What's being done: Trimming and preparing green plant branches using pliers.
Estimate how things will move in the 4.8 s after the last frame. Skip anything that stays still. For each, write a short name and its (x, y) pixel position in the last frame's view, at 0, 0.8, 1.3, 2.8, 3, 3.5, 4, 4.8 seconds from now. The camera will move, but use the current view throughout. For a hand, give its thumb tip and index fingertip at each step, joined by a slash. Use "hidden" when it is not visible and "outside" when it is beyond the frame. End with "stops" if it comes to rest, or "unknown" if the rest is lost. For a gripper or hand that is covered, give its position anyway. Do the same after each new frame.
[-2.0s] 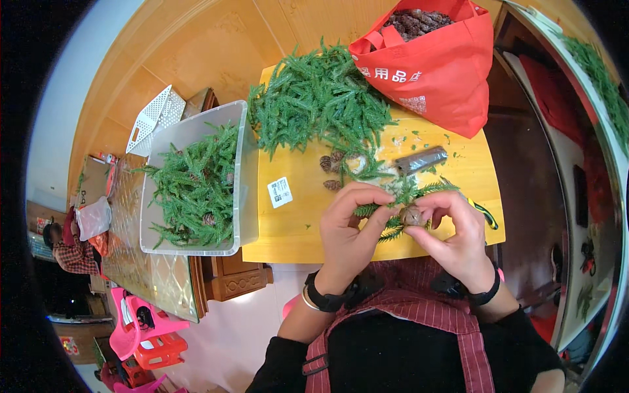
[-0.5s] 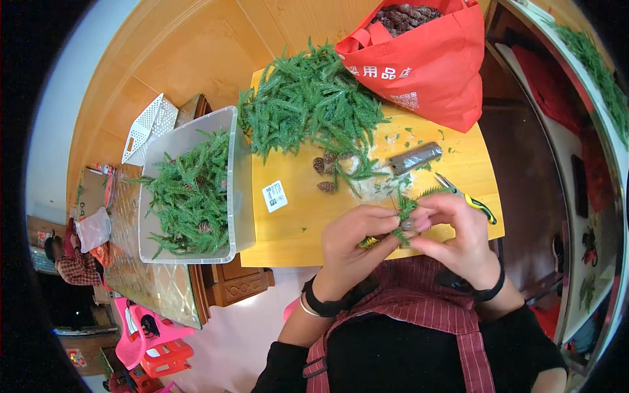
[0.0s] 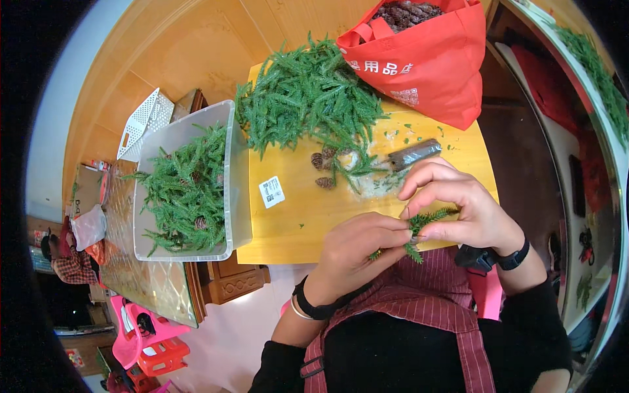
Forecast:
green pine sprig with pine cone: (415, 229) (408, 209) (409, 218) (396, 252) (397, 256) (401, 264) (401, 264) (401, 230)
yellow and black needle-nose pliers: (471, 198) (471, 198) (471, 198) (471, 198) (472, 204) (437, 268) (430, 261) (445, 245)
left hand: (405, 249)/(407, 236) (404, 232)/(403, 227) (409, 233)/(404, 224) (387, 251)/(380, 217) (387, 256)/(382, 222) (395, 264)/(396, 232) (394, 266)/(396, 234) (404, 228)/(389, 208)
right hand: (421, 243)/(415, 216) (412, 225)/(422, 218) (415, 226)/(424, 220) (478, 216)/(485, 200) (485, 216)/(492, 209) (477, 259)/(492, 245) (471, 250)/(487, 238) (482, 250)/(503, 234)

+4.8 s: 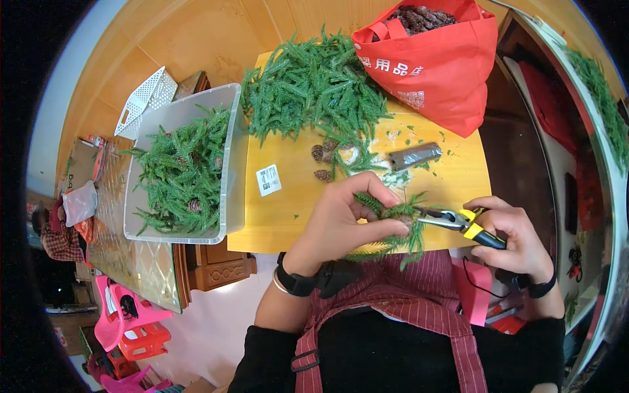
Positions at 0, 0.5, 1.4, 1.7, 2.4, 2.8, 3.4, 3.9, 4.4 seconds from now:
green pine sprig with pine cone: (399, 226) (399, 250) (398, 243) (400, 224) (398, 258) (400, 245) (395, 261) (398, 208) (398, 257)
yellow and black needle-nose pliers: (465, 225) (462, 201) (463, 207) (483, 188) (468, 216) (454, 189) (448, 217) (457, 178) (463, 192)
left hand: (401, 224)/(388, 203) (395, 256)/(388, 222) (396, 244)/(391, 219) (395, 226)/(388, 209) (392, 262)/(390, 225) (396, 252)/(391, 221) (390, 260)/(390, 227) (398, 219)/(393, 208) (392, 253)/(394, 221)
right hand: (476, 253)/(497, 240) (476, 252)/(494, 233) (467, 248)/(484, 237) (469, 246)/(487, 235) (468, 255)/(484, 236) (469, 246)/(485, 235) (468, 251)/(486, 236) (470, 243)/(494, 235) (468, 247)/(488, 232)

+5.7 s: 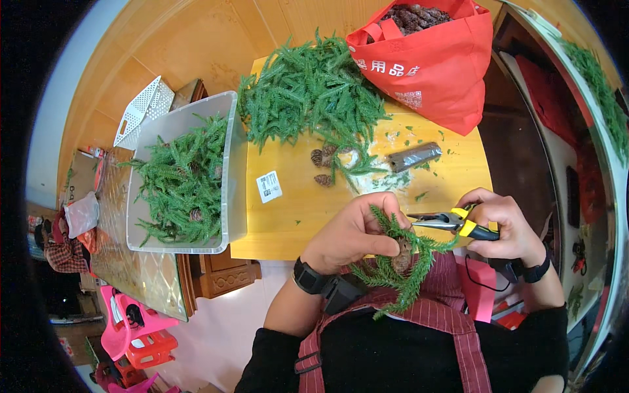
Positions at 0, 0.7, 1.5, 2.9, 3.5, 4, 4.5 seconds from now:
green pine sprig with pine cone: (402, 256) (404, 239) (404, 271) (402, 205) (402, 209) (402, 214) (402, 216)
left hand: (395, 253)/(394, 221) (403, 245)/(395, 219) (396, 269)/(400, 232) (393, 222)/(391, 211) (393, 224)/(392, 212) stops
right hand: (471, 250)/(482, 235) (471, 248)/(490, 232) (466, 249)/(483, 234) (477, 243)/(495, 232) (474, 241)/(489, 231) (479, 240)/(496, 232) (478, 242)/(497, 232)

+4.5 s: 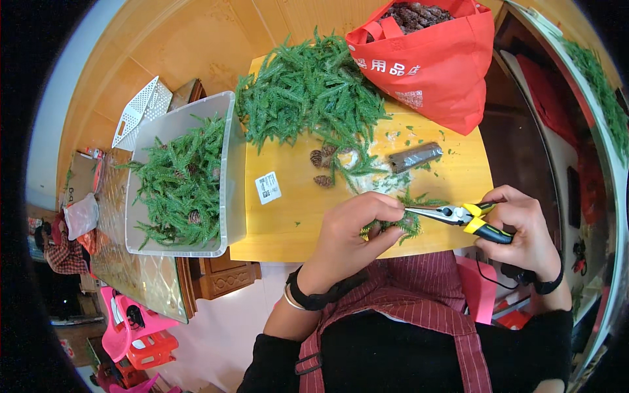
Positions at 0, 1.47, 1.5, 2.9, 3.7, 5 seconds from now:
yellow and black needle-nose pliers: (467, 217) (471, 232) (471, 233) (461, 213) (465, 219) (472, 220)
right hand: (480, 244)/(499, 235) (490, 253)/(503, 237) (491, 254)/(501, 239) (476, 235)/(490, 225) (475, 238)/(491, 227) (493, 235)/(508, 219)

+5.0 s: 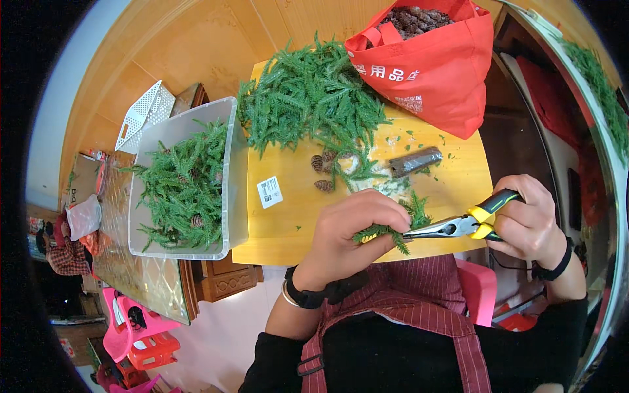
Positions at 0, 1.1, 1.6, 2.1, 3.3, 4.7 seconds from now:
green pine sprig with pine cone: (403, 224) (388, 201) (356, 183) (365, 197) (126, 187) (178, 139)
yellow and black needle-nose pliers: (469, 225) (485, 177) (464, 183) (469, 186) stops
left hand: (393, 235)/(400, 227) (372, 204)/(373, 190) (324, 200)/(316, 183) (347, 233)/(331, 223) (104, 202)/(102, 204) (325, 118)/(311, 115)
right hand: (490, 240)/(505, 224) (491, 214)/(487, 217) (470, 210)/(477, 199) (395, 255)/(403, 244) (438, 255)/(442, 247) (446, 239)/(446, 229)

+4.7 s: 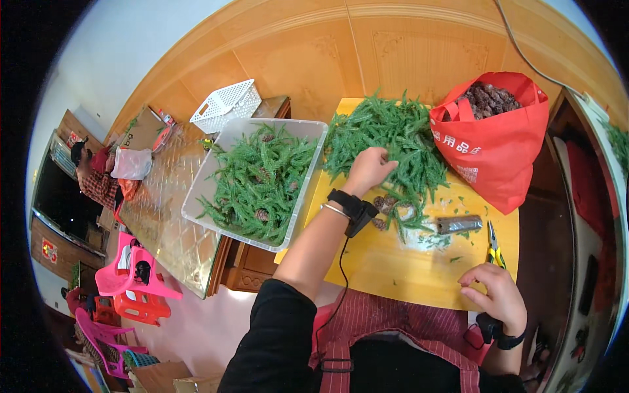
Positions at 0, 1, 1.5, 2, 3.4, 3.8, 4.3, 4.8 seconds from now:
bunch of green pine sprigs: hidden (427, 223) (430, 231) (433, 233) (453, 238) (450, 235) (452, 242) (443, 239)
left hand: (395, 167)/(383, 161) (417, 226)/(424, 219) (414, 216)/(421, 214) (425, 227)/(429, 222) (427, 241)/(434, 223) (432, 239)/(434, 224) (437, 254)/(442, 227) (432, 249)/(438, 225)
right hand: (466, 292)/(468, 283) (438, 238)/(442, 217) (445, 243)/(449, 226) (435, 257)/(449, 216) (447, 252)/(456, 225) (447, 248)/(455, 223) (453, 243)/(459, 228) (489, 263)/(503, 240)

